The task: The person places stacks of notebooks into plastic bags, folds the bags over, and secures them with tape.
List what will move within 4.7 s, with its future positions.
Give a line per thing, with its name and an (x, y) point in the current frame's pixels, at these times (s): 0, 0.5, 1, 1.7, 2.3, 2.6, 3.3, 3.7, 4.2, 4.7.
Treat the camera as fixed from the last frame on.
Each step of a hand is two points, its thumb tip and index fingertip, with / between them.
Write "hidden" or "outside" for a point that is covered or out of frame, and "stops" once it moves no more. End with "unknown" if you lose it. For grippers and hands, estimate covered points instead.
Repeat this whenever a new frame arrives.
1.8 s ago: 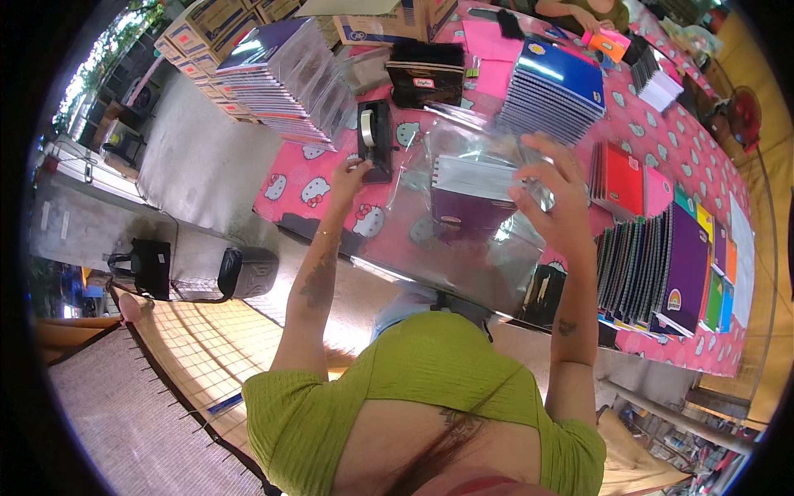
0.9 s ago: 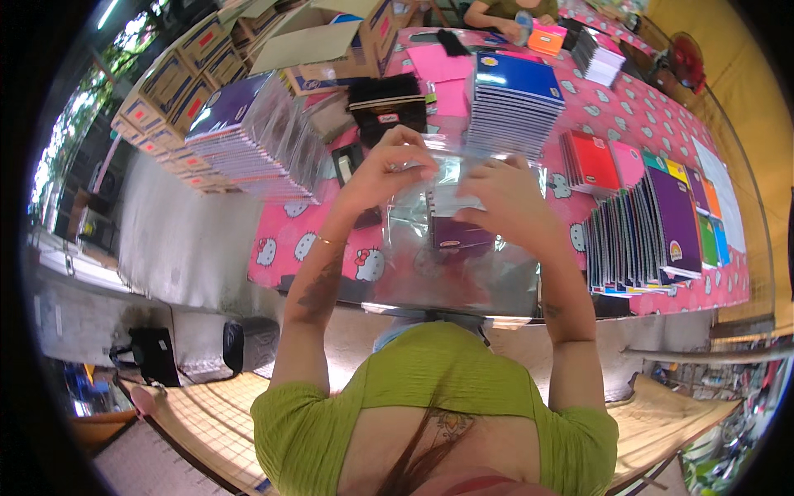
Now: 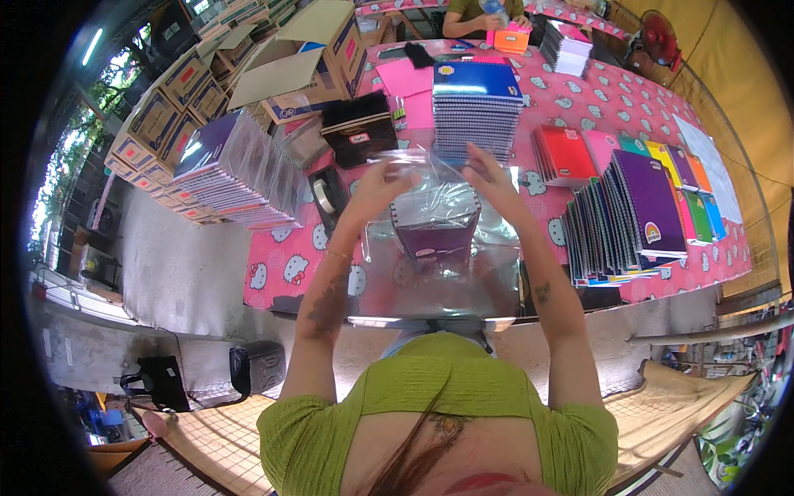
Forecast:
stack of spiral notebooks with purple cover: (435, 226) (435, 226) (435, 226) (440, 234) (434, 223) (439, 225) (437, 222) (428, 229) (441, 234) (452, 231)
clear plastic wrap: (434, 190) (432, 198) (436, 202) (436, 209) (433, 205) (434, 207) (431, 207) (424, 211) (449, 217) (448, 197)
left hand: (416, 178)/(404, 154) (411, 173)/(409, 161) (420, 195)/(420, 178) (428, 213)/(414, 186) (392, 157)/(394, 158) (336, 230)/(334, 231) (367, 221)/(359, 217) (419, 198)/(419, 202) (459, 217)/(440, 182) (396, 245)/(373, 209)
right hand: (465, 172)/(471, 146) (430, 183)/(423, 170) (449, 194)/(433, 166) (445, 211)/(446, 187) (444, 199)/(444, 183) (450, 193)/(450, 186) (451, 190)/(449, 179) (441, 195)/(440, 179) (432, 259)/(428, 255) (470, 244)/(475, 212)

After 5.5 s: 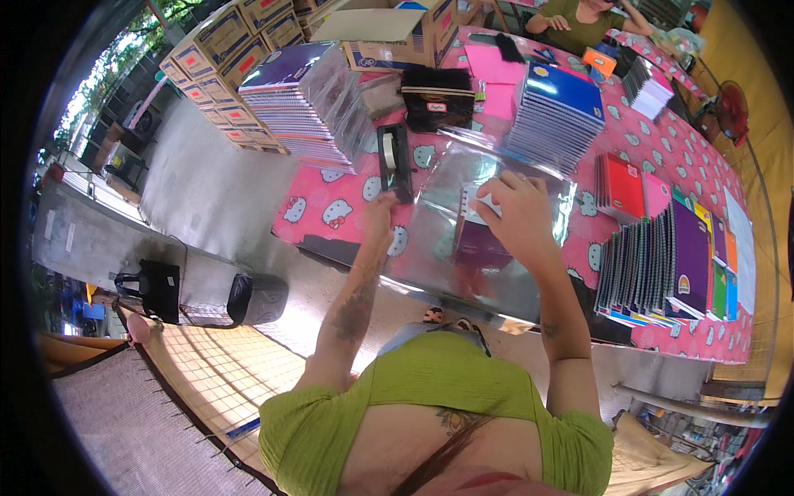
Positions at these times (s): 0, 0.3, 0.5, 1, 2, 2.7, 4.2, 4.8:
stack of spiral notebooks with purple cover: (484, 233) (474, 232) (470, 229) (492, 230) (491, 222) (478, 230) (492, 218) (496, 218)
clear plastic wrap: (480, 201) (473, 197) (468, 194) (504, 197) (490, 176) (487, 214) (491, 201) (499, 206)
left hand: (392, 190)/(394, 195) (406, 181)/(409, 174) (457, 184)/(467, 173) (491, 196)/(503, 193) (462, 167)/(468, 149) (471, 220)/(483, 197) (400, 157)/(394, 155) (480, 181)/(491, 169)
right hand: (476, 204)/(483, 190) (463, 207)/(471, 191) (457, 205)/(465, 187) (517, 249)/(520, 212) (510, 178)/(518, 152) (503, 226)/(503, 219) (515, 197)/(516, 186) (533, 220)/(556, 184)

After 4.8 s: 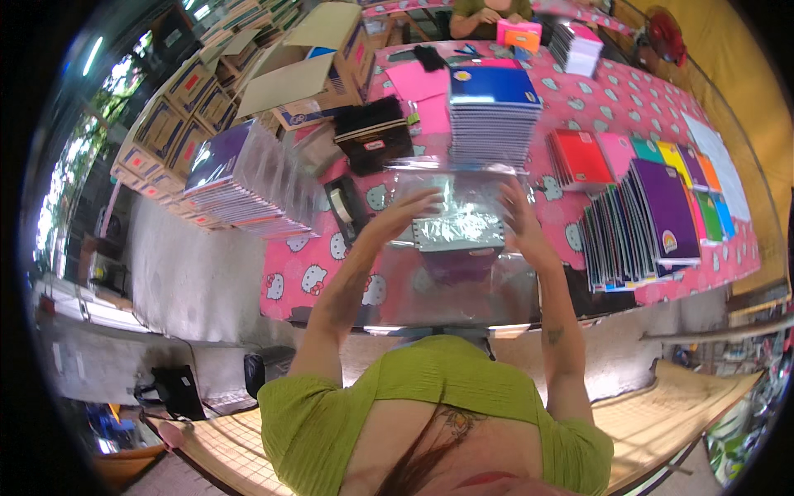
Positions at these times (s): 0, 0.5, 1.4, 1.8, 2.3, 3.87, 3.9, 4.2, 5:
stack of spiral notebooks with purple cover: (459, 243) (216, 166) (199, 156) stops
clear plastic wrap: (459, 229) (215, 164) (209, 152) stops
stack of spiral notebooks with purple and blue covers: (663, 212) (663, 212) (663, 212) (663, 212) (655, 206) (468, 260) (470, 258) (476, 262) (454, 245)
left hand: (434, 209)/(441, 191) (197, 192)/(178, 197) (186, 170)/(188, 196) (216, 167)/(199, 162) (623, 239)/(654, 212) (451, 278)/(424, 228) (452, 278)/(425, 225) (460, 255)/(431, 191) (436, 239)/(432, 236)
right hand: (495, 234)/(508, 187) (322, 164)/(339, 103) (317, 235)/(314, 219) (455, 215)/(465, 176) (685, 221)/(680, 223) (478, 277)/(508, 220) (478, 274)/(510, 218) (484, 278)/(506, 232) (494, 252)/(491, 248)

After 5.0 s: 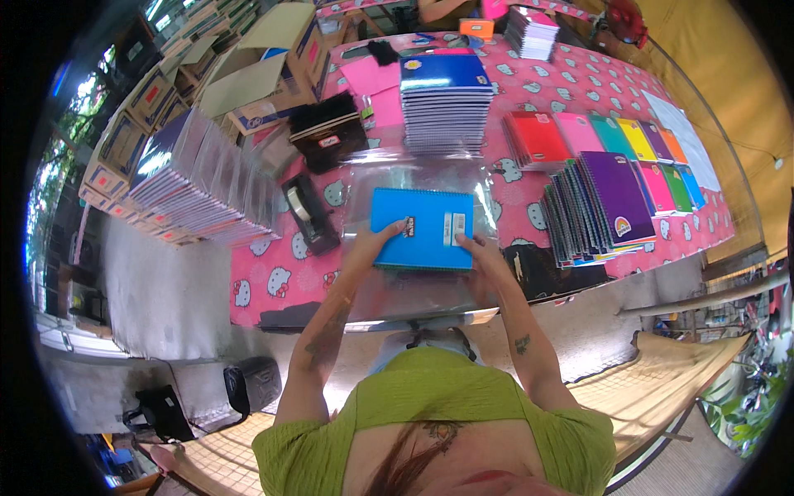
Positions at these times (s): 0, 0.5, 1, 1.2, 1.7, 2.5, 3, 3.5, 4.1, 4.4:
clear plastic wrap: (419, 233) (419, 233) (418, 235) (417, 236) (421, 216) (418, 214) (423, 211) (417, 211) (416, 220) (417, 219)
left hand: (404, 224)/(400, 223) (409, 224)/(385, 226) (379, 302)/(375, 296) (377, 303)/(377, 293) (374, 214)/(374, 215) (365, 219)/(361, 212) (420, 176)/(421, 171) (408, 179)/(413, 162) (423, 205)/(423, 199) (428, 234)/(430, 219)
right hand: (463, 237)/(460, 234) (457, 231)/(466, 234) (460, 298)/(459, 294) (451, 306)/(452, 291) (487, 220)/(489, 217) (425, 266)/(432, 238) (396, 272)/(403, 243) (395, 270)/(401, 241) (399, 269)/(406, 238) (405, 274)/(410, 239)

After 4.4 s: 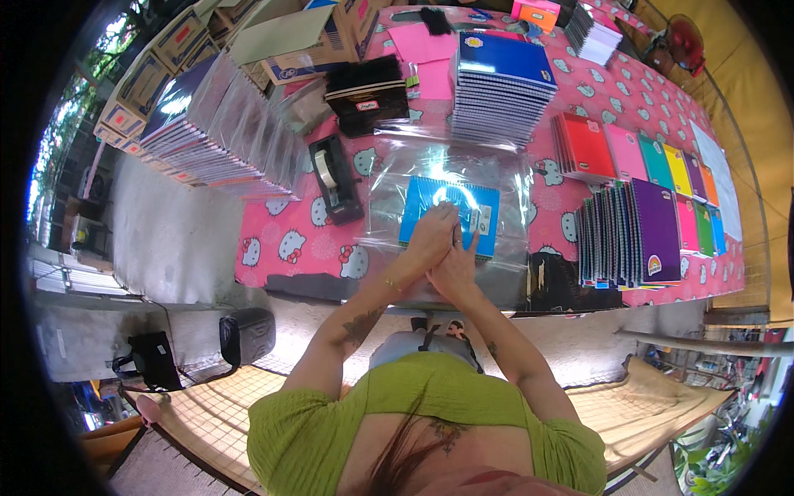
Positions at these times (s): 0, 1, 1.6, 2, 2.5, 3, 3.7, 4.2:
left hand: (453, 223)/(457, 208) (445, 223)/(450, 207) (449, 219)/(454, 203) (447, 229)/(451, 212) (446, 229)/(450, 209) (332, 207)/(325, 203) (429, 216)/(424, 220) (446, 228)/(425, 220)
right hand: (422, 261)/(433, 225) (502, 211)/(494, 212) (425, 273)/(433, 242) (436, 260)/(440, 235) (460, 257)/(468, 212) (463, 258)/(468, 224) (458, 259)/(463, 226) (452, 249)/(459, 216)

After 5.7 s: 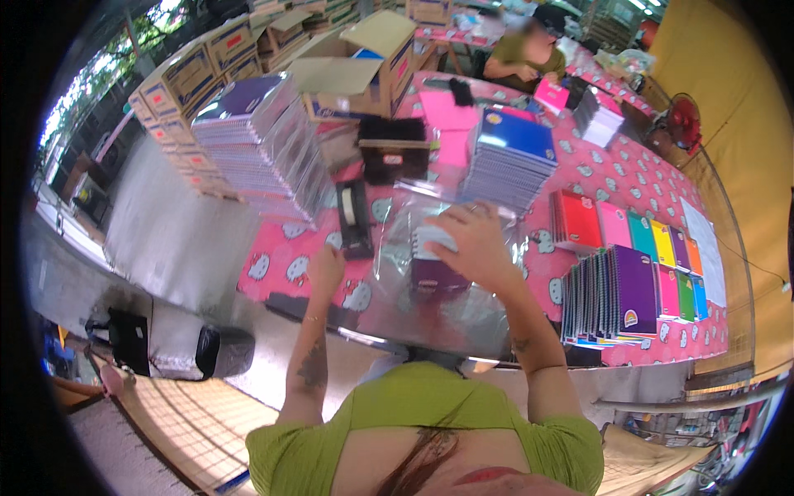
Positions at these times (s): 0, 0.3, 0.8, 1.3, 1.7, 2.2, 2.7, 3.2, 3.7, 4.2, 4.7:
clear plastic wrap: (437, 232) (419, 234) (447, 224) (451, 240) (445, 230) (450, 238) (448, 245) (443, 238) stops
left hand: (336, 252)/(332, 254) (385, 227)/(389, 218) (417, 224)/(422, 218) (462, 233)/(457, 185) (440, 224)/(443, 200) (426, 259)/(431, 207) (426, 257)/(433, 238) (434, 236)/(436, 225) (343, 237)/(340, 239) (342, 247)/(338, 248) (345, 260)/(349, 265)
right hand: (430, 247)/(431, 223) (413, 247)/(418, 221) (488, 249)/(505, 228) (457, 279)/(449, 253) (453, 209)/(445, 202) (463, 271)/(458, 209) (461, 264)/(460, 248) (460, 241)/(458, 223) (457, 232)/(458, 221) stops

